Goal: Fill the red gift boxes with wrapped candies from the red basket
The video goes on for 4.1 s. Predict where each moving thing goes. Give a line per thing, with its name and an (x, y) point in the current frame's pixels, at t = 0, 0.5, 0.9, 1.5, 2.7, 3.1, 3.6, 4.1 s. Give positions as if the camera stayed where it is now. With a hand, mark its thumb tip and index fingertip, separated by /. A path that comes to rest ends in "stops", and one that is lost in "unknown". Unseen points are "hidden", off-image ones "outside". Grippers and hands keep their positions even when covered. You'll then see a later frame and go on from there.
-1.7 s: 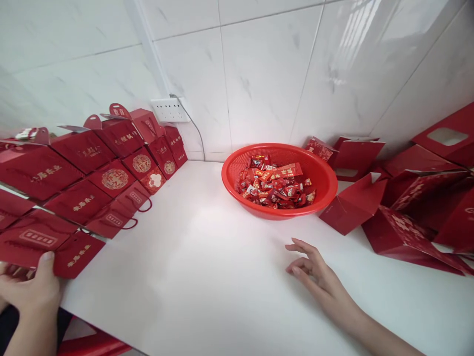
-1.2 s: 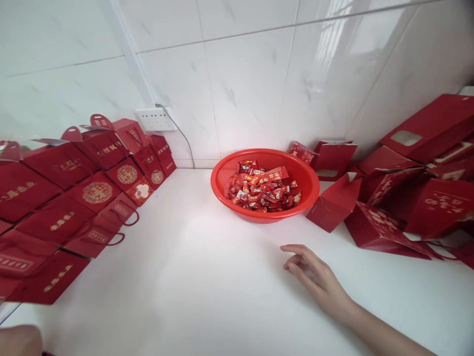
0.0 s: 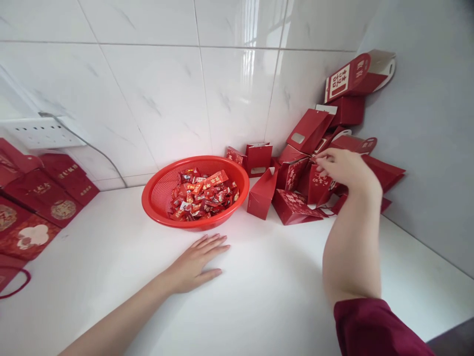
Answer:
red gift box with window: (262, 194) (264, 192) (246, 243) (202, 277) (208, 288) (212, 287) (212, 288) (216, 286)
left hand: (221, 273)/(231, 247) (222, 275)/(232, 249) (200, 266)/(201, 276) (191, 252)/(191, 263) (195, 263)/(217, 252) (176, 276)/(207, 237) (190, 278)/(200, 265) (180, 310)/(208, 265)
right hand: (320, 161)/(316, 162) (273, 172)/(276, 177) (267, 219)/(294, 241) (207, 269)/(215, 272) (218, 256)/(219, 257) (229, 263)/(209, 249) (219, 274)/(213, 282) (238, 258)/(225, 254)

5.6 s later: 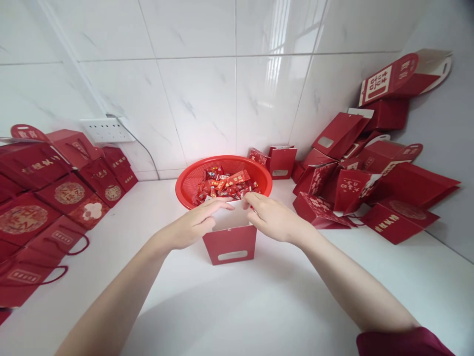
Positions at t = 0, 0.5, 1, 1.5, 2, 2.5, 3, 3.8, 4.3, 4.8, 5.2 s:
red gift box with window: (230, 235) (231, 242) (223, 257) (230, 250) (228, 239) (228, 234) (232, 248) (218, 239) (219, 225) (224, 226) (225, 230)
small red wrapped candy: hidden hidden hidden hidden hidden hidden hidden hidden (230, 197) (236, 180) hidden
left hand: (212, 220)/(235, 209) (214, 236)/(236, 218) (212, 281)/(237, 239) (213, 255)/(212, 258) (216, 236)/(222, 234) (215, 225)/(230, 226) (211, 247)/(236, 248) (209, 264)/(226, 230) (210, 237)/(216, 230) (219, 225)/(221, 219) (221, 226)/(223, 218)
right hand: (251, 209)/(247, 213) (249, 228)/(243, 224) (245, 266)/(245, 243) (259, 252)/(263, 265) (245, 229)/(240, 225) (250, 190)/(251, 193) (239, 207)/(230, 204) (226, 218)/(217, 214) (230, 201)/(228, 201) (232, 180)/(227, 178) (228, 183)/(230, 194)

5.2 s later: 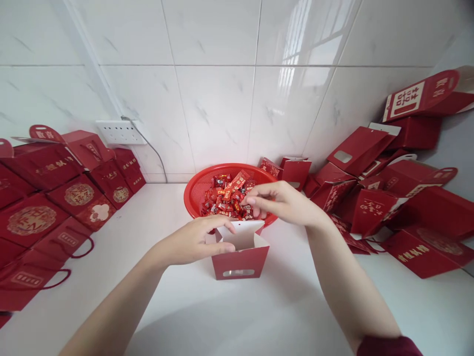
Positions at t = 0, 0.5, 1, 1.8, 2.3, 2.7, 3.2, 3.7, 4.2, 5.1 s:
red gift box with window: (241, 253) (237, 251) (235, 251) (242, 250) (243, 257) (243, 257) (246, 251) (248, 251) (237, 243) (240, 258)
large red and gold snack packet: (237, 184) hidden hidden (241, 191) (230, 203) (239, 209) (292, 165) (291, 168) (295, 170) (249, 220)
left hand: (235, 247)/(237, 237) (228, 237)/(239, 237) (228, 238)/(237, 240) (226, 228)/(230, 239) (220, 208)/(227, 216) (231, 218)/(228, 215) (235, 242)/(239, 235) (232, 272)/(242, 247) (229, 265)/(235, 237) (237, 235)/(236, 226)
right hand: (247, 201)/(247, 211) (211, 187)/(212, 183) (221, 207)/(217, 202) (256, 190)/(250, 188) (253, 215)/(235, 222) (244, 220)/(240, 187) (290, 171)/(294, 166) (289, 174)/(295, 168) (290, 181)/(300, 167) (254, 208)/(262, 209)

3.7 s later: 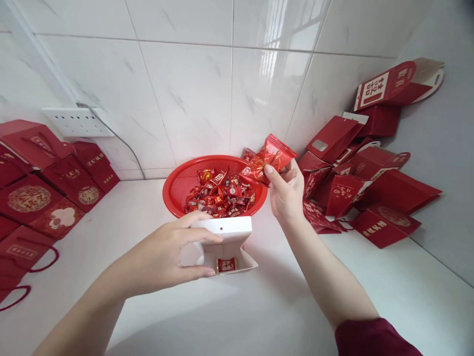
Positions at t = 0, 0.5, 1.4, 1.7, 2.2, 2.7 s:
red gift box with window: (228, 247) (217, 241) (221, 255) (221, 255) (221, 255) (214, 264)
large red and gold snack packet: (268, 160) (271, 162) (228, 216) (224, 220) (215, 210) (215, 233)
left hand: (212, 270)/(223, 244) (209, 263)/(216, 235) (217, 232)/(216, 224) (217, 230)/(217, 225) (199, 220)/(197, 218) (204, 243)/(203, 239)
right hand: (266, 166)/(272, 160) (266, 174)/(276, 159) (231, 204)/(241, 204) (233, 215)/(241, 217) (232, 243)/(224, 240) (216, 245)/(209, 240)

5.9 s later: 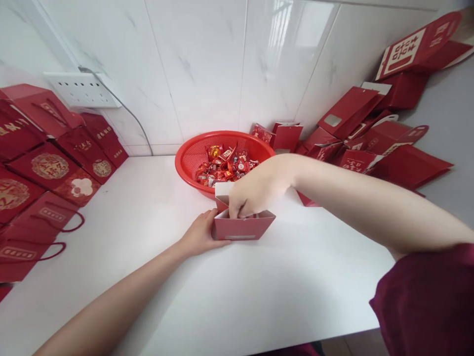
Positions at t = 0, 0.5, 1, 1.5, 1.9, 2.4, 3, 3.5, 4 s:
red gift box with window: hidden (241, 219) (238, 221) (234, 212) (233, 209) (232, 207) (232, 208) (233, 209) (229, 210)
dark red candy packet with white label: hidden hidden hidden hidden hidden (229, 149) (248, 139) (244, 183) (236, 198)
right hand: (249, 217)/(250, 236) (261, 144)/(251, 148) (242, 192)/(226, 177) (233, 181)/(228, 178) (236, 169)/(229, 164) (232, 159)/(250, 157) (254, 140)/(250, 133) (248, 185)/(240, 185) (248, 191)/(239, 201)

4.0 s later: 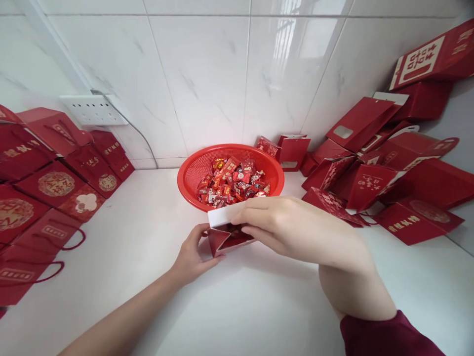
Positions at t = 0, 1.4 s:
left hand: (221, 255)/(214, 228) (218, 245)/(222, 229)
right hand: (249, 223)/(239, 234) (255, 216)/(246, 199)

